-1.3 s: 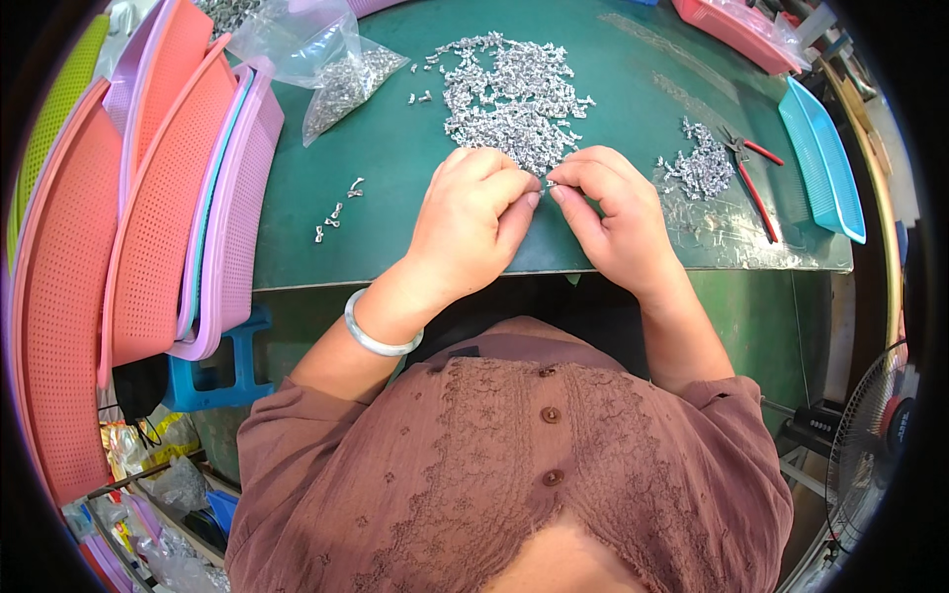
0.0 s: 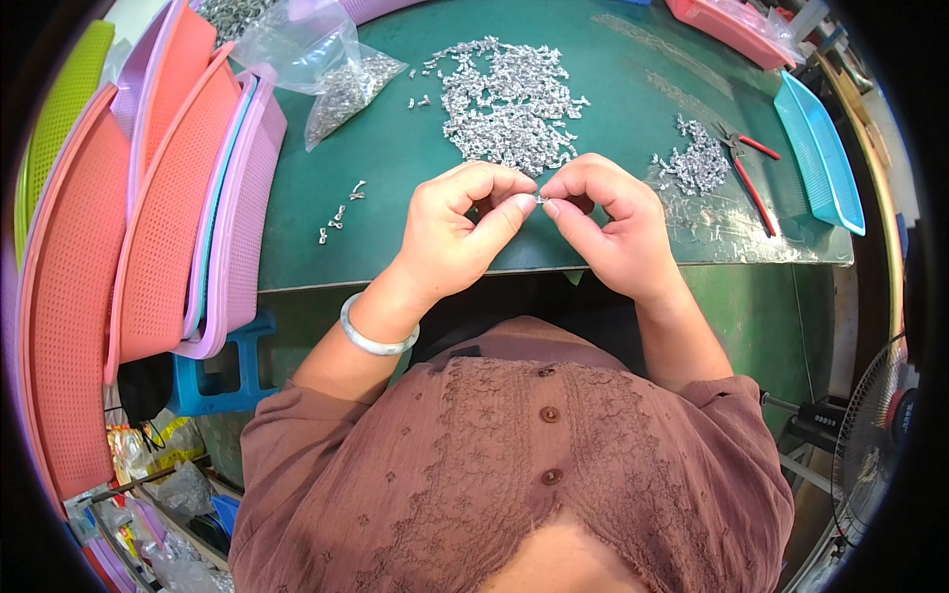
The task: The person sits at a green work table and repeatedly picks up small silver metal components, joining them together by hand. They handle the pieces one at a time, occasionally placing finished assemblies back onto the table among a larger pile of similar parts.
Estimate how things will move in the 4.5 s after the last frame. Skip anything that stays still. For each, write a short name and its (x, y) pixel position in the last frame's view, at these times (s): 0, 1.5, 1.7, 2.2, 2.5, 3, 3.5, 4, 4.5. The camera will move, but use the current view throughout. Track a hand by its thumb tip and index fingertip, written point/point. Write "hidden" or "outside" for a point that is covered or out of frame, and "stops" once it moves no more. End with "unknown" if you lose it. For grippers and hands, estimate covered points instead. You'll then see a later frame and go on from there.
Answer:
small silver metal clasp: hidden (546, 189) (539, 193) (536, 198) (536, 197) (571, 177) hidden hidden hidden
small silver metal clasp: hidden hidden hidden hidden hidden hidden hidden (548, 178) (531, 187)
left hand: (525, 204)/(526, 190) (514, 188)/(522, 179) (536, 202)/(537, 202) (532, 204)/(536, 204) (529, 201)/(536, 202) (508, 190)/(524, 185) (501, 184)/(516, 180) (513, 184)/(525, 182) (528, 192)/(531, 205)
right hand: (552, 206)/(552, 197) (558, 193)/(563, 187) (551, 199)/(555, 190) (551, 201)/(549, 193) (554, 203)/(556, 190) (586, 184)/(590, 176) (551, 173)/(549, 162) (559, 185)/(558, 177) (548, 203)/(544, 189)

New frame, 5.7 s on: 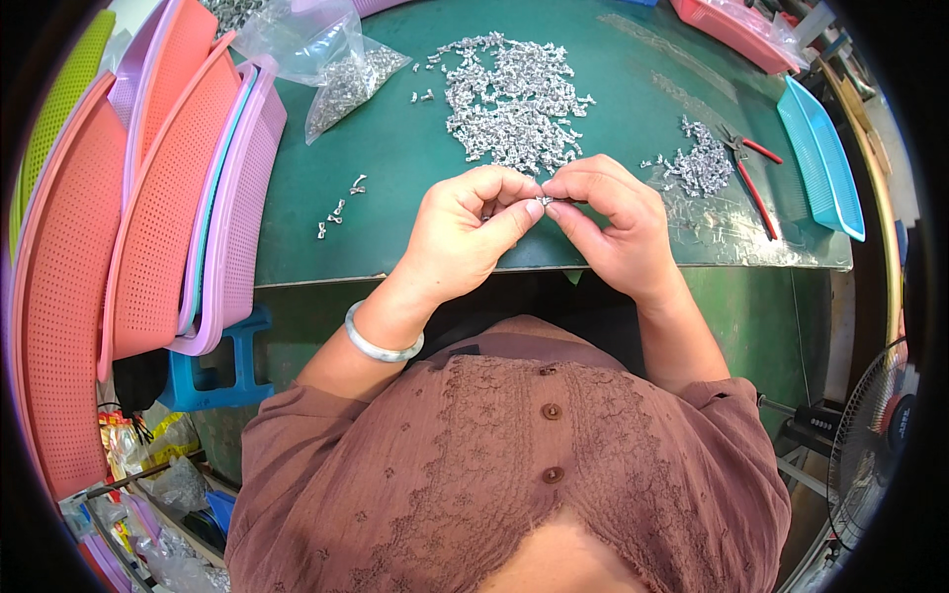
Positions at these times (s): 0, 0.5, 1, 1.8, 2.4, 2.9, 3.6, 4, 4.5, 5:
small silver metal clasp: (544, 199) (498, 182) hidden hidden hidden hidden hidden hidden hidden hidden
small silver metal clasp: hidden hidden (554, 185) (544, 197) (555, 203) (545, 195) (546, 198) (518, 193) hidden hidden
left hand: (536, 208)/(541, 195) (495, 180)/(502, 171) (508, 184)/(517, 175) (535, 192)/(539, 199) (516, 189)/(526, 181) (531, 187)/(536, 192) (533, 192)/(541, 198) (511, 193)/(527, 184) (513, 193)/(525, 183) (524, 182)/(534, 181)
right hand: (556, 207)/(552, 190) (584, 182)/(567, 171) (567, 193)/(569, 187) (554, 206)/(559, 190) (565, 210)/(569, 198) (555, 202)/(557, 191) (557, 206)/(556, 194) (582, 175)/(572, 159) (562, 193)/(562, 178) (564, 184)/(559, 177)

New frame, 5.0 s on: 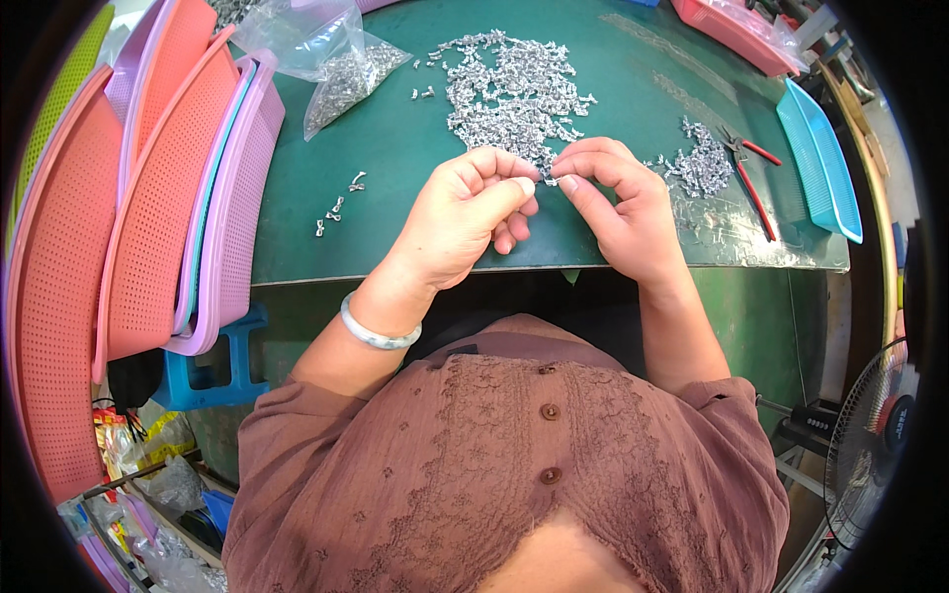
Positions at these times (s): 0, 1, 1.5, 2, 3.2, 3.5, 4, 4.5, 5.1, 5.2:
small silver metal clasp: (552, 181) (546, 195) (553, 198) (510, 184) hidden hidden hidden hidden hidden hidden
small silver metal clasp: hidden hidden hidden (563, 181) (550, 193) stops
left hand: (525, 180)/(536, 180) (541, 202)/(540, 200) (546, 205)/(543, 201) (502, 189)/(508, 178) (543, 196)/(542, 195) stops
right hand: (566, 183)/(561, 175) (559, 205)/(563, 194) (571, 199)/(568, 184) (577, 183)/(578, 174) (574, 192)/(565, 176) (575, 195)/(573, 182) (563, 202)/(559, 188) stops

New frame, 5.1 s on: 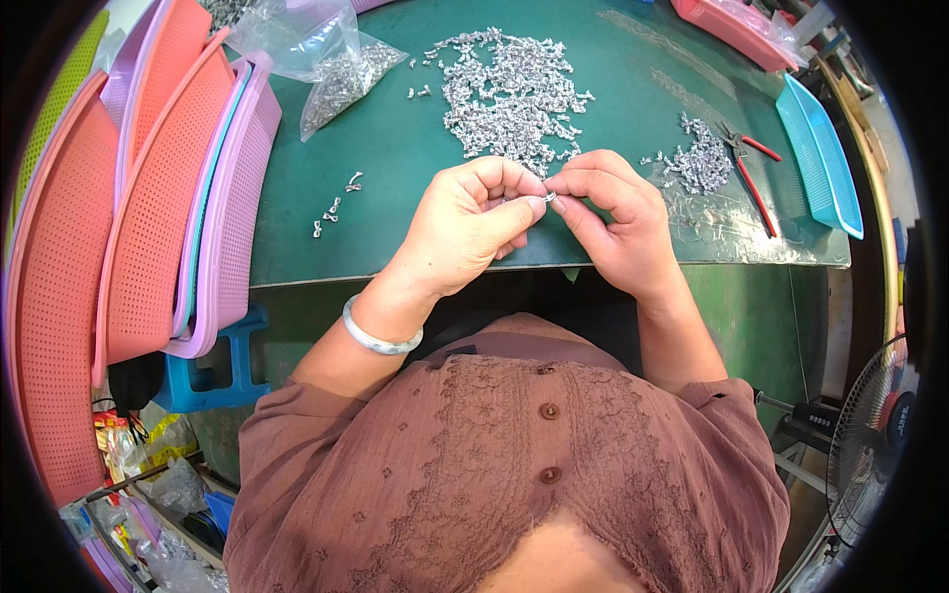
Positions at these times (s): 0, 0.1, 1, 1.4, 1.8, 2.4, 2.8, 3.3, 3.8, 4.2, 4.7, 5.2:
small silver metal clasp: hidden hidden (565, 184) (561, 184) (548, 187) (547, 189) (510, 191) hidden hidden hidden hidden hidden
handful of small metal parts: hidden hidden (501, 216) (499, 206) (498, 207) (497, 210) (497, 211) hidden hidden hidden (471, 195) hidden
right hand: (559, 203)/(556, 189) (559, 203)/(555, 189) (595, 174)/(595, 165) (571, 189)/(575, 180) (559, 195)/(559, 181) (569, 192)/(558, 174) (566, 198)/(563, 178) (558, 193)/(560, 179) (556, 198)/(557, 186) (555, 199)/(555, 186) (529, 231)/(527, 215) (530, 220)/(531, 210)

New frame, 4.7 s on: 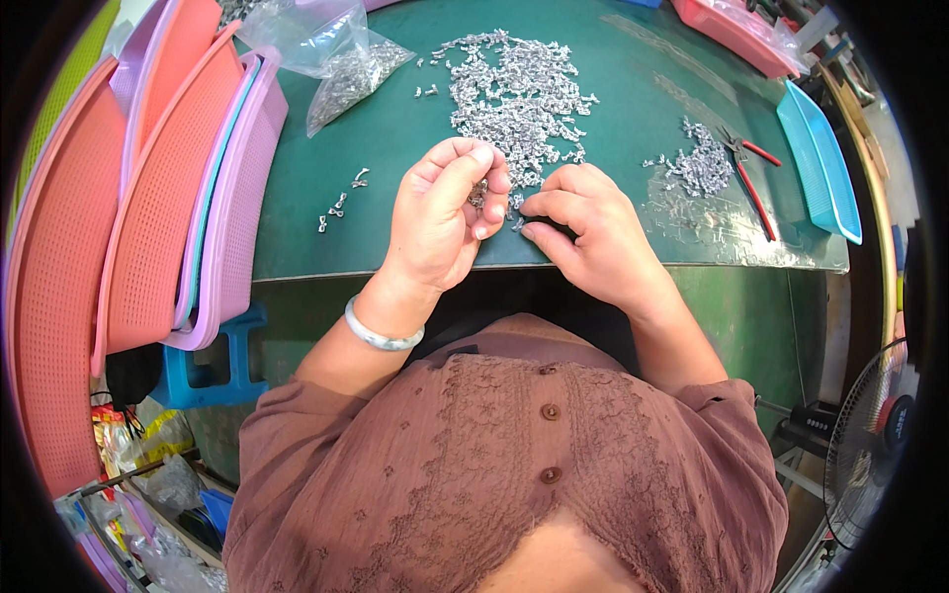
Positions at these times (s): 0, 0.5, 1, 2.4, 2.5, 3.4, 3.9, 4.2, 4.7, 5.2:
small silver metal clasp: hidden hidden hidden hidden hidden hidden (517, 211) (527, 201) (531, 197) (520, 198)
handful of small metal parts: (477, 193) hidden hidden (464, 221) (464, 221) hidden hidden hidden (466, 220) hidden
left hand: (476, 149)/(493, 157) (493, 180)/(504, 192) (508, 202)/(509, 209) (478, 186)/(494, 177) (479, 186)/(495, 178) (507, 204)/(507, 201) (491, 192)/(487, 189) (491, 192)/(489, 187) (478, 189)/(485, 180) (512, 193)/(513, 199)
right hand: (533, 230)/(532, 215) (534, 219)/(536, 209) (531, 219)/(536, 205) (535, 209)/(537, 203) (535, 208)/(537, 201) (526, 219)/(537, 208) (525, 217)/(530, 212) (536, 210)/(540, 206) (541, 205)/(543, 194) (534, 205)/(526, 166)

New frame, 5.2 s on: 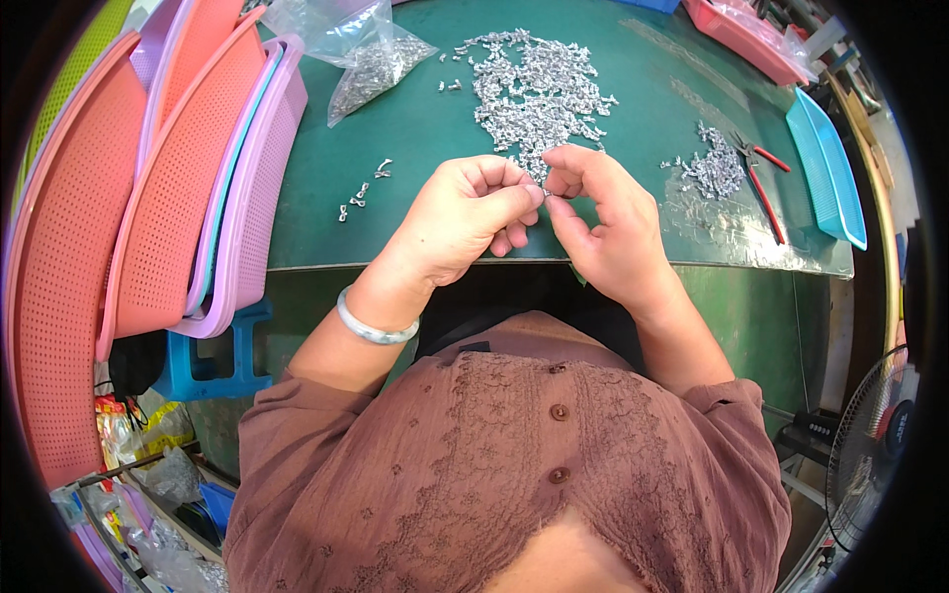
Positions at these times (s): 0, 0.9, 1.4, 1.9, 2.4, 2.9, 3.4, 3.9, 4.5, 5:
small silver metal clasp: hidden hidden (583, 184) (569, 186) (552, 191) (551, 196) (518, 201) hidden hidden hidden
small silver metal clasp: hidden hidden hidden hidden hidden hidden (567, 196) (561, 188) (555, 192) (544, 190)
left hand: (536, 187)/(536, 193) (534, 197)/(537, 194) (519, 187)/(524, 182) (533, 181)/(540, 182) (542, 187)/(546, 193) (542, 197)/(545, 190) (510, 187)/(531, 177) (547, 179)/(549, 197) (543, 192)/(546, 198) (535, 192)/(537, 191)
right hand: (556, 200)/(552, 161) (559, 204)/(555, 163) (591, 182)/(594, 172) (582, 193)/(586, 185) (576, 191)/(577, 177) (577, 198)/(575, 187) (582, 197)/(579, 186) (574, 200)/(577, 189) (568, 203)/(574, 193) (574, 196)/(569, 179)

